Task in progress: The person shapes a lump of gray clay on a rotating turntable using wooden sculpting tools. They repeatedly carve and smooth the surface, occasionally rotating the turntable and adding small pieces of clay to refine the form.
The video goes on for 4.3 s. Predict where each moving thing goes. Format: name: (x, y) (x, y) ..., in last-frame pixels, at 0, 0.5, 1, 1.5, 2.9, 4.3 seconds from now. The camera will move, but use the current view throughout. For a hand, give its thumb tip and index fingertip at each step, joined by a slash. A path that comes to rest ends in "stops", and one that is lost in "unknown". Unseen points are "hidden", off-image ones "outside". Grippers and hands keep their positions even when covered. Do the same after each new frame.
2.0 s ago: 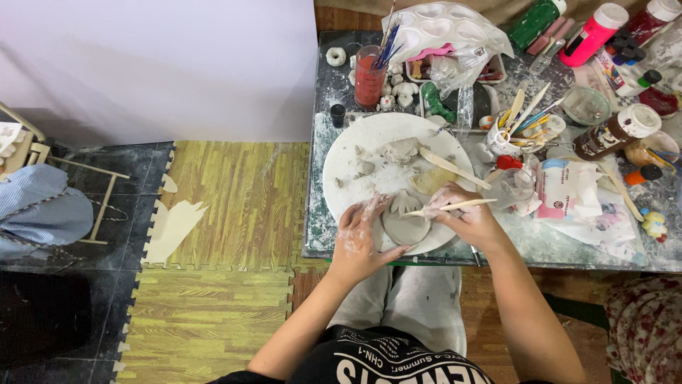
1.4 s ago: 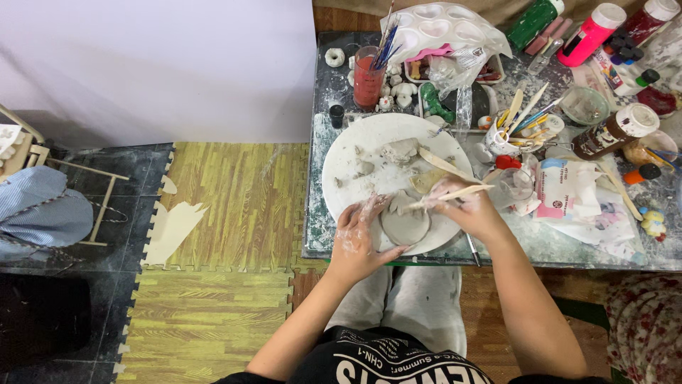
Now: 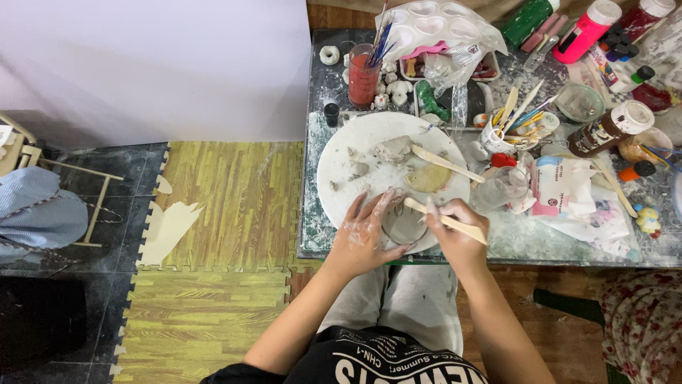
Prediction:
wooden sculpting tool: (445, 220) (477, 232) (452, 230) (463, 249) (463, 227) (457, 216)
left hand: (408, 249)/(391, 189) (409, 250)/(402, 195) (411, 249)/(400, 195) (410, 250)/(397, 188) (381, 244)/(353, 172) (390, 255)/(365, 189)
right hand: (431, 213)/(440, 221) (460, 218)/(464, 225) (439, 222)/(445, 225) (445, 236)/(450, 234) (450, 222)/(448, 216) (455, 205)/(435, 193)

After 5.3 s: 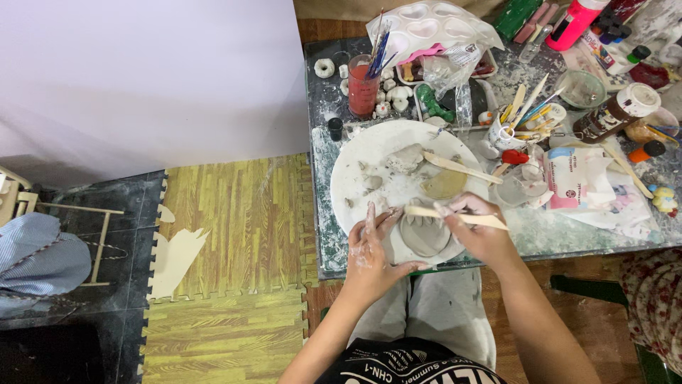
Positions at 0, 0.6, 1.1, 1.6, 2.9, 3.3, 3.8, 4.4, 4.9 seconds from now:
wooden sculpting tool: (456, 217) (488, 205) (460, 199) (457, 209) (470, 204) (457, 189) (453, 195) (454, 196) (441, 192)
left hand: (422, 269)/(373, 202) (420, 249)/(383, 191) (426, 236)/(385, 182) (404, 222)/(381, 183) (350, 226)/(316, 206) (352, 225)/(321, 204) (347, 223)/(316, 204) (347, 223)/(316, 204) (356, 230)/(325, 208)
right hand: (444, 216)/(444, 215) (485, 197)/(488, 207) (454, 194)/(453, 200) (448, 201)/(448, 207) (459, 207)/(460, 200) (449, 191)/(447, 184) (445, 199)/(445, 190) (449, 200)/(444, 191) (433, 195)/(430, 185)

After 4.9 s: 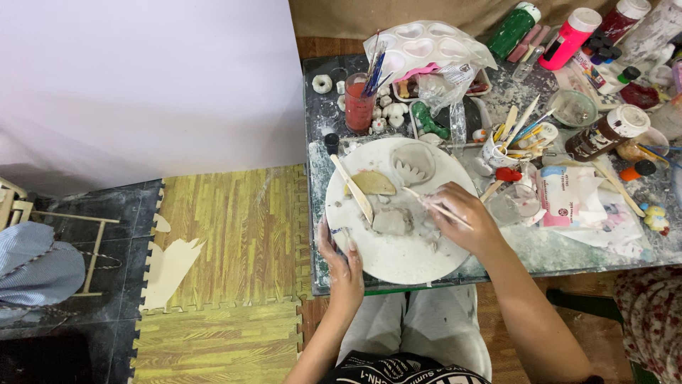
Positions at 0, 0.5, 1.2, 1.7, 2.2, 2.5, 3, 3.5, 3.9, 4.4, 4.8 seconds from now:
round white turntable: (401, 210) (403, 211) (404, 212) (404, 212) (403, 213) (402, 211) (402, 211) (402, 210) (401, 210) (397, 207) (380, 212)
wooden sculpting tool: (437, 208) (449, 202) (458, 201) (452, 208) (452, 208) (465, 210) (454, 217) (459, 214) (474, 225) (496, 235) (463, 241)
left hand: (352, 245)/(322, 222) (352, 245)/(322, 223) (349, 243)/(318, 222) (349, 243)/(317, 223) (347, 241)/(316, 221) (344, 238)/(312, 216) (337, 228)/(310, 205) (335, 223)/(308, 199) (330, 214)/(305, 190) (335, 223)/(326, 218) (317, 222)/(313, 215)
right hand: (430, 211)/(426, 201) (443, 206)/(441, 201) (450, 204)/(446, 197) (440, 210)/(441, 203) (444, 212)/(443, 203) (450, 208)/(451, 203) (443, 217)/(446, 211) (447, 215)/(450, 208) (460, 222)/(462, 214) (484, 232)/(489, 227) (450, 237)/(452, 231)

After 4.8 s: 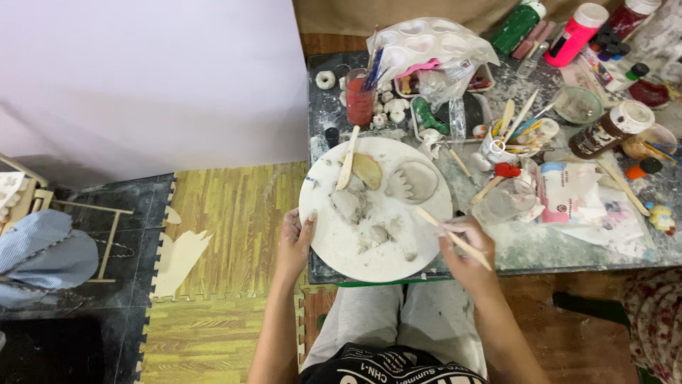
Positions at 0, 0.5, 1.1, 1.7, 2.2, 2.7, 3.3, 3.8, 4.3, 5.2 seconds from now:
wooden sculpting tool: (454, 237) (447, 244) (434, 249) (437, 254) (420, 249) (428, 250) (456, 252) (462, 258) (442, 257) (402, 238)
left hand: (312, 217)/(309, 210) (300, 213)/(302, 209) (294, 202)/(289, 196) (308, 215)/(289, 203) (306, 210)/(294, 198) (304, 209)/(289, 196) (305, 206)/(290, 192) (305, 200)/(293, 187) (305, 198)/(294, 183) (309, 219)/(294, 206)
right hand: (441, 233)/(444, 227) (431, 238)/(437, 235) (430, 249)/(433, 243) (424, 251)/(426, 244) (418, 251)/(420, 245) (418, 245)/(421, 241) (446, 248)/(447, 247) (442, 254)/(442, 251) (435, 257)/(437, 254) (398, 249)/(392, 234)

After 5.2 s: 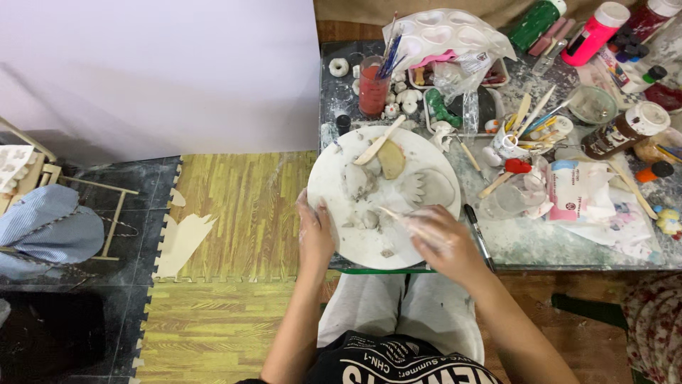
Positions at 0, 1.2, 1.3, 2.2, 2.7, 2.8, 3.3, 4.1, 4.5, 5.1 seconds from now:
wooden sculpting tool: (413, 226) (384, 234) stops
yellow half-round sponge: (391, 159) (439, 180) (437, 219) (424, 216) (412, 208) (428, 217) (427, 225) (447, 228) (425, 228) (428, 218)
left hand: (320, 204)/(305, 190) (323, 206)/(308, 192) (324, 205)/(308, 190) (324, 204)/(306, 190) (322, 204)/(306, 190) (322, 205)/(304, 189) (322, 203)/(305, 188) (320, 190)/(307, 173) (319, 189)/(306, 173) (319, 201)/(303, 186)
right hand: (410, 236)/(405, 221) (454, 199)/(448, 187) (449, 233)/(447, 217) (434, 232)/(423, 214) (434, 230)/(420, 209) (440, 233)/(428, 211) (449, 244)/(430, 219) (468, 238)/(439, 224) (447, 241)/(427, 222) (437, 232)/(425, 212)

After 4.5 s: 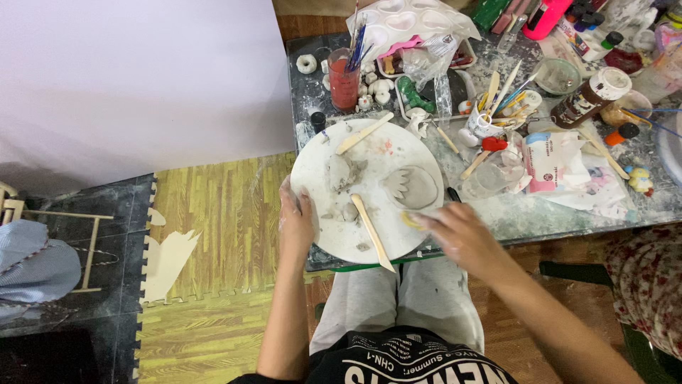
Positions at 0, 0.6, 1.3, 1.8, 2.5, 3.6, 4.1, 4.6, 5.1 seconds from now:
yellow half-round sponge: (413, 220) (415, 210) (412, 229) (438, 227) (418, 172) (418, 172) (418, 172) (418, 172) (412, 173)
left hand: (303, 193)/(289, 177) (304, 205)/(287, 191) (300, 180)/(291, 165) (302, 165)/(296, 150) (353, 246)/(342, 211) (361, 254)/(344, 212) (366, 247)/(350, 210) (357, 230)/(345, 198) (364, 217)/(363, 185)
right hand: (435, 231)/(414, 213) (425, 222)/(411, 204) (448, 235)/(418, 227) (460, 232)/(440, 222) (439, 205)/(436, 187) (383, 258)/(421, 201) (383, 256)/(415, 199) (435, 207)/(450, 176) (424, 182)/(423, 171)

